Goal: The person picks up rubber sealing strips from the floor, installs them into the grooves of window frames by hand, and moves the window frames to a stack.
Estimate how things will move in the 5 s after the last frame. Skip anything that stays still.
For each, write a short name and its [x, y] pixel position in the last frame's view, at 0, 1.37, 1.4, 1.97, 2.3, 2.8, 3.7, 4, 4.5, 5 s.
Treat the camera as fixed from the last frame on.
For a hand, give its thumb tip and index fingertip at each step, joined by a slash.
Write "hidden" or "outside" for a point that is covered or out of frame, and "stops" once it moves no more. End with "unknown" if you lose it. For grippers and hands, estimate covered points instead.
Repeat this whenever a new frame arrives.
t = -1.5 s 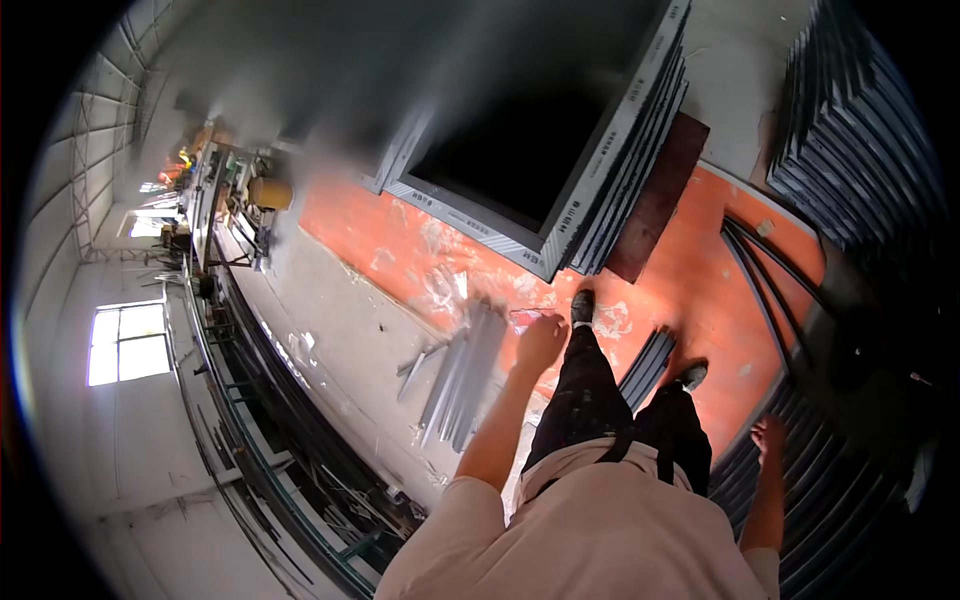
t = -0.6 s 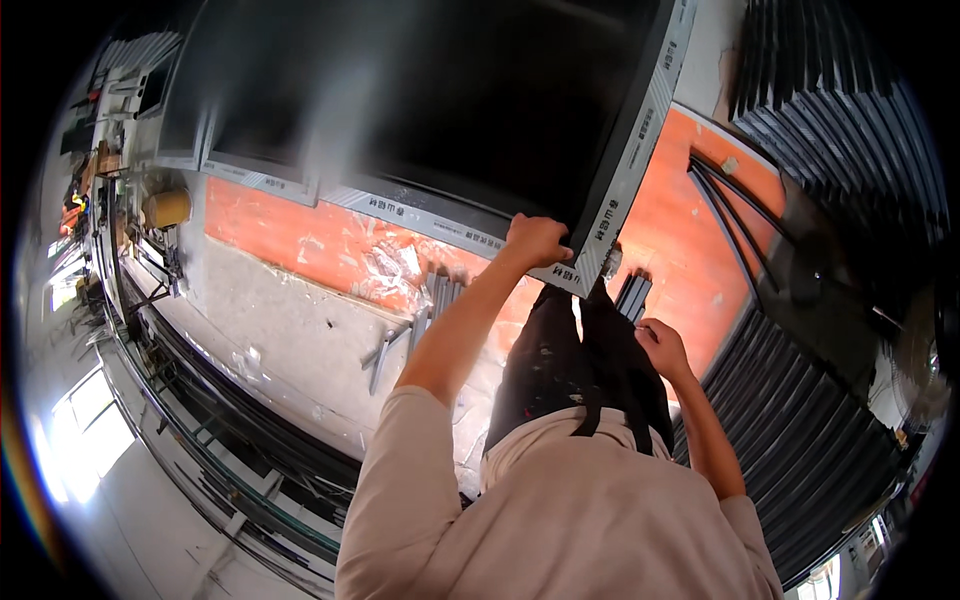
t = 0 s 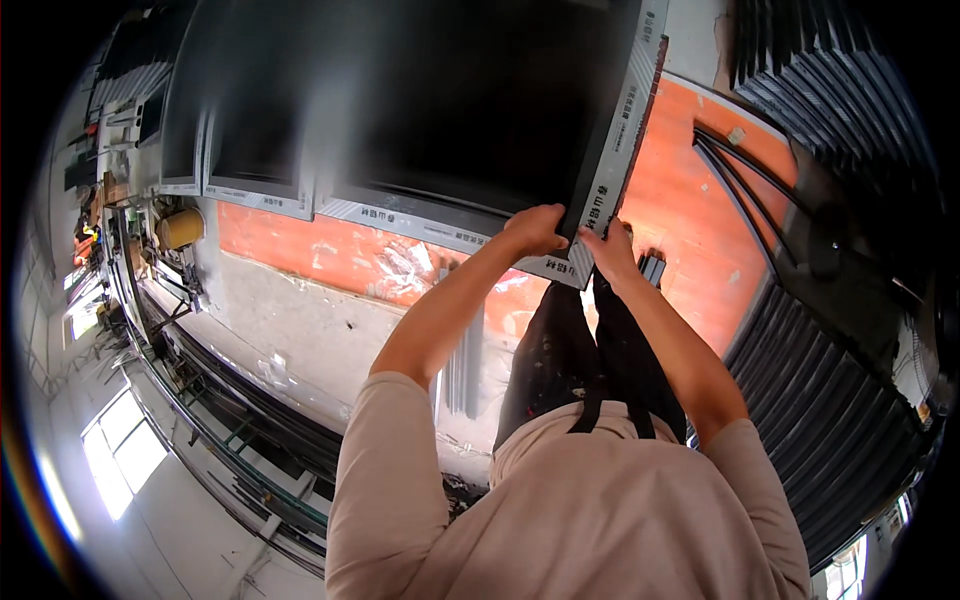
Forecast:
wooden-handled hammer: hidden [893, 489] [893, 489] [902, 472] [848, 416] [760, 535] [760, 535] [760, 535] hidden hidden
short gray strip: hidden hidden hidden hidden hidden outside outside [748, 598] outside [789, 589]
left hand: [564, 247]/[556, 223] [524, 211]/[517, 196] [530, 214]/[518, 197] [807, 347]/[817, 336] [830, 304]/[832, 293] [913, 390]/[914, 389] [847, 532]/[853, 525] [844, 537]/[853, 527] [848, 530]/[851, 529] [842, 536]/[848, 529]
right hand: [581, 228]/[591, 219] [759, 351]/[758, 346] [776, 359]/[777, 354] [869, 483]/[878, 493] [800, 414]/[805, 408] [770, 442]/[766, 452] outside [751, 594]/outside outside [781, 587]/[784, 591]

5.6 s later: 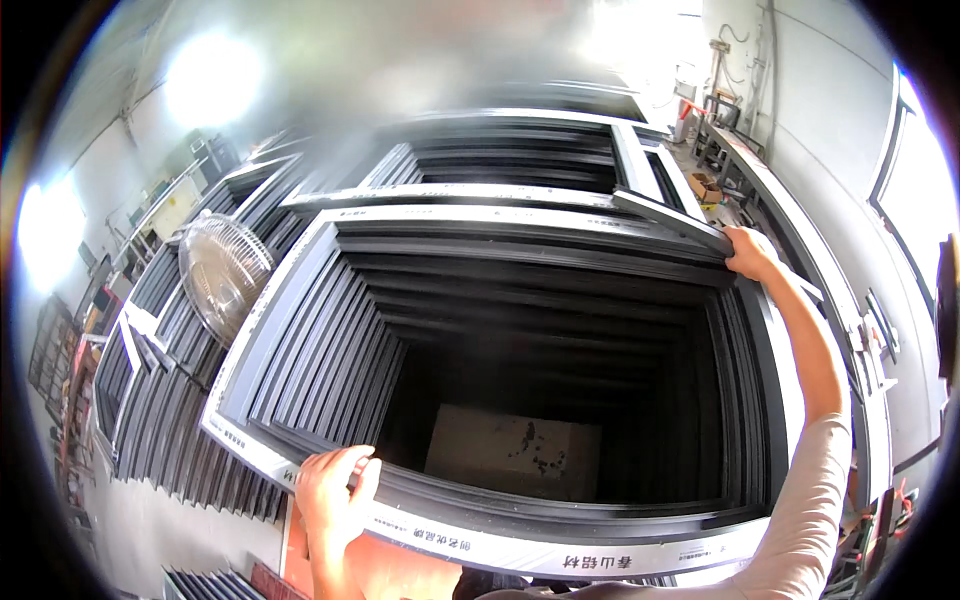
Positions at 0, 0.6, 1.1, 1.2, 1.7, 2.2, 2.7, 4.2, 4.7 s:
short gray strip: [717, 240] [610, 176] [607, 185] [613, 188] [629, 182] [646, 162] [570, 274] [628, 183] [634, 190]
medium-length dark strips: [682, 228] [580, 173] [579, 180] [585, 184] [602, 180] [609, 143] [509, 252] [577, 187] [583, 188]
left hand: [374, 463]/[366, 453] [389, 476]/[381, 468] [388, 474]/[382, 466] [387, 474]/[381, 466] [388, 473]/[382, 464] [394, 480]/[386, 458] [356, 221]/[382, 233] [570, 215]/[561, 170] [581, 225]/[566, 169]
right hand: [730, 262]/[729, 242] [633, 193]/[616, 163] [637, 197]/[604, 170] [642, 209]/[611, 177] [659, 201]/[647, 183] [704, 193]/[682, 159] [649, 261]/[600, 225] [752, 401]/[752, 382] [740, 405]/[738, 388]

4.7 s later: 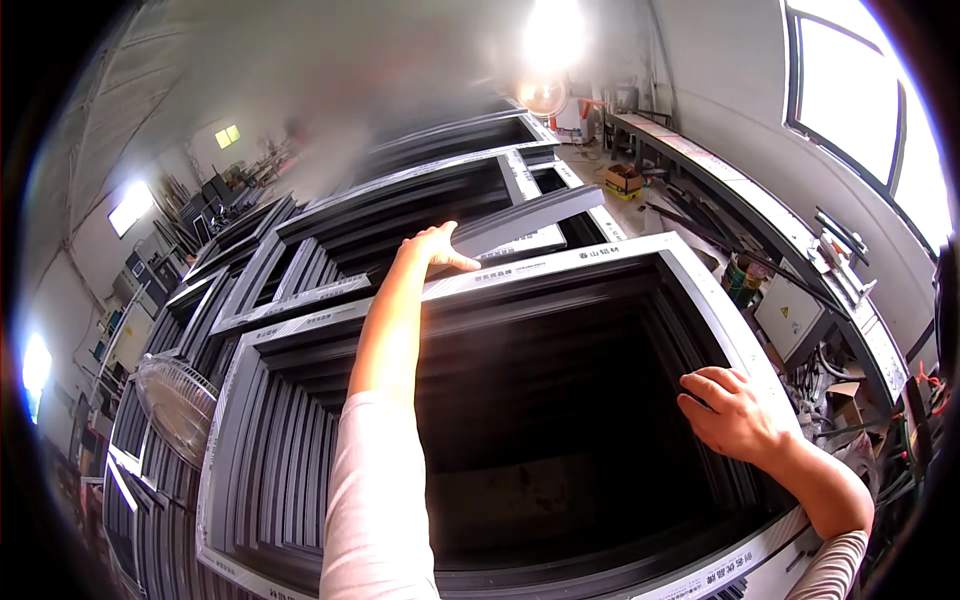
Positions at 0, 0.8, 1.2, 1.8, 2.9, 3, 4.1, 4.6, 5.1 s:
left hand: [476, 278]/[450, 223] outside outside outside outside outside outside outside outside
right hand: [694, 415]/[685, 400] [855, 479]/[858, 463] outside outside outside outside outside outside outside

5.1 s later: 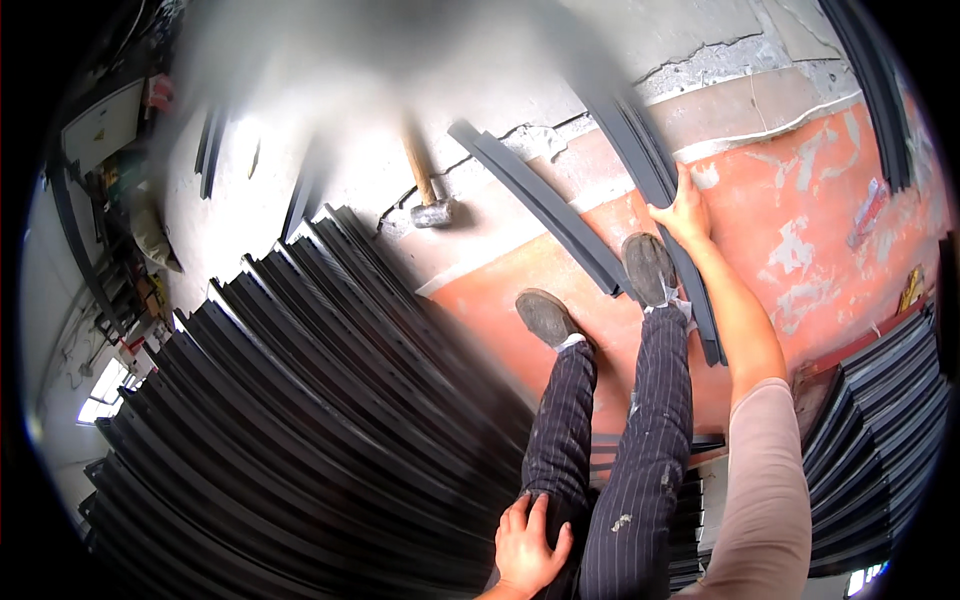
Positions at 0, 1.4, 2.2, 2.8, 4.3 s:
bundle of long dark sealing strips: [660, 187] [621, 216] hidden hidden outside
left hand: [565, 526]/[543, 497] [748, 403]/[731, 338] unknown
right hand: [651, 200]/[679, 158] [701, 434]/[750, 316] unknown

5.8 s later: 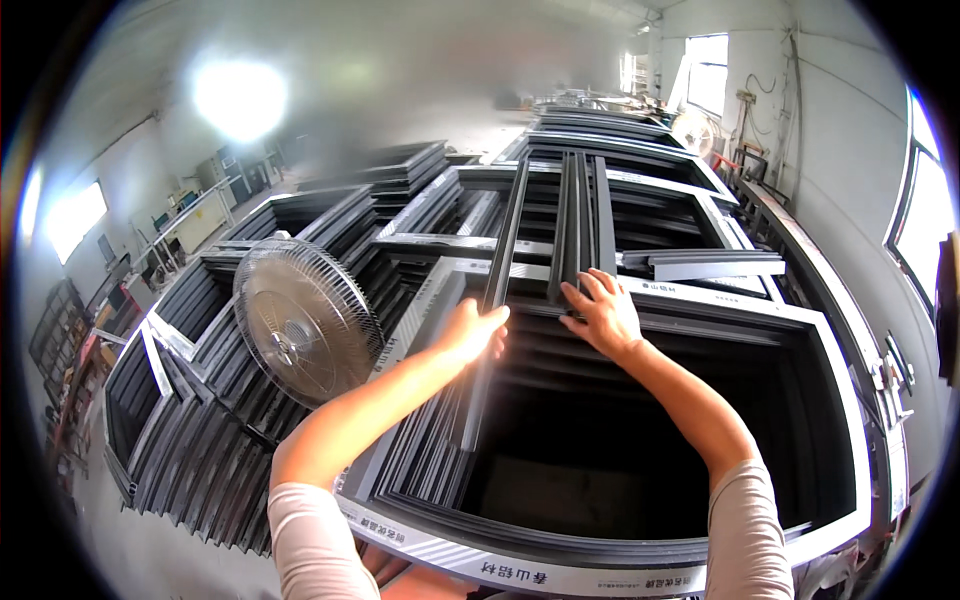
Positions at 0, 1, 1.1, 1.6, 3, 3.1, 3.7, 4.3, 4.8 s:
bundle of long dark sealing strips: [583, 225] [576, 204] stops
single long dark sealing strip: [498, 285] [443, 295] [445, 292] [467, 291] [565, 523] [581, 530] [730, 513] [715, 531] [742, 529]
left hand: [504, 308]/[496, 316] [437, 388]/[433, 374] [436, 386]/[433, 374] [451, 381]/[444, 350] [532, 540]/[491, 528] [538, 536]/[497, 526] [513, 517]/[495, 507] [493, 518]/[472, 515] [591, 542]/[570, 533]
right hand: [568, 319]/[567, 286] [548, 276]/[555, 243] [552, 265]/[557, 240] [594, 253]/[582, 225] [768, 526]/[771, 515] [768, 533]/[773, 518] [729, 529]/[737, 514] [722, 544]/[729, 533] [762, 535]/[775, 525]

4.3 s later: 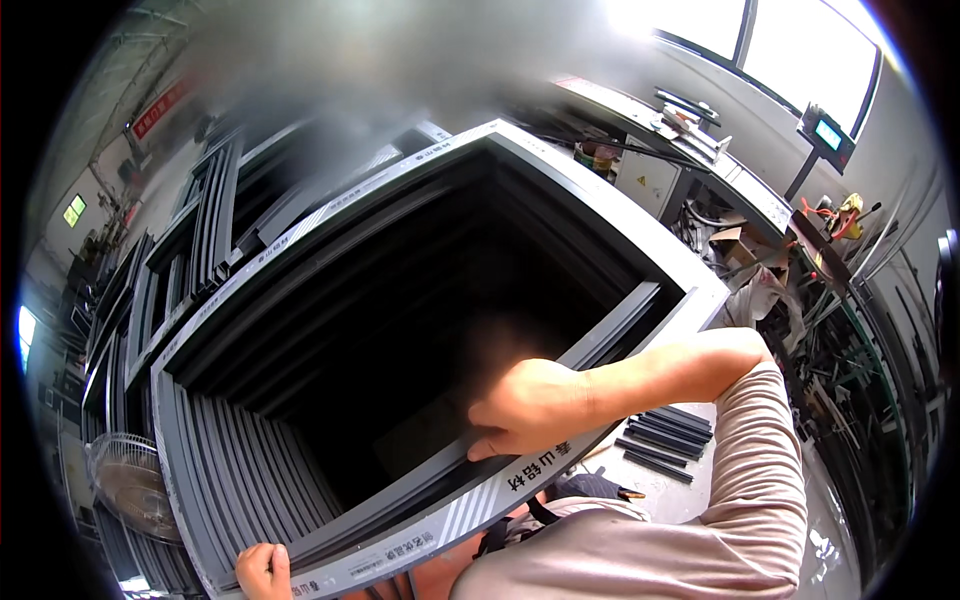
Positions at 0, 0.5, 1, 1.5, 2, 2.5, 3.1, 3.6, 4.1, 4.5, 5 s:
single long dark sealing strip: [487, 430] [500, 423] [513, 432] [512, 434] [496, 442] [534, 421] [554, 401] [556, 403] [557, 396] [567, 404] [523, 415]
left hand: [280, 550]/[279, 554] [328, 537]/[323, 532] [315, 539]/[321, 542] [315, 539]/[322, 544] [438, 563]/[355, 511] [493, 538]/[412, 483] [497, 512]/[434, 461] [487, 516]/[448, 459] [545, 483]/[490, 424] [530, 493]/[499, 426] [463, 478]/[428, 468]
right hand: [481, 456]/[498, 428] [539, 412]/[560, 382] [535, 406]/[569, 384] [549, 402]/[554, 395] [635, 321]/[624, 319] [632, 333]/[621, 331] [641, 340]/[634, 320] [660, 403]/[629, 322] [631, 330]/[626, 331] [635, 352]/[632, 352] [607, 325]/[611, 326]

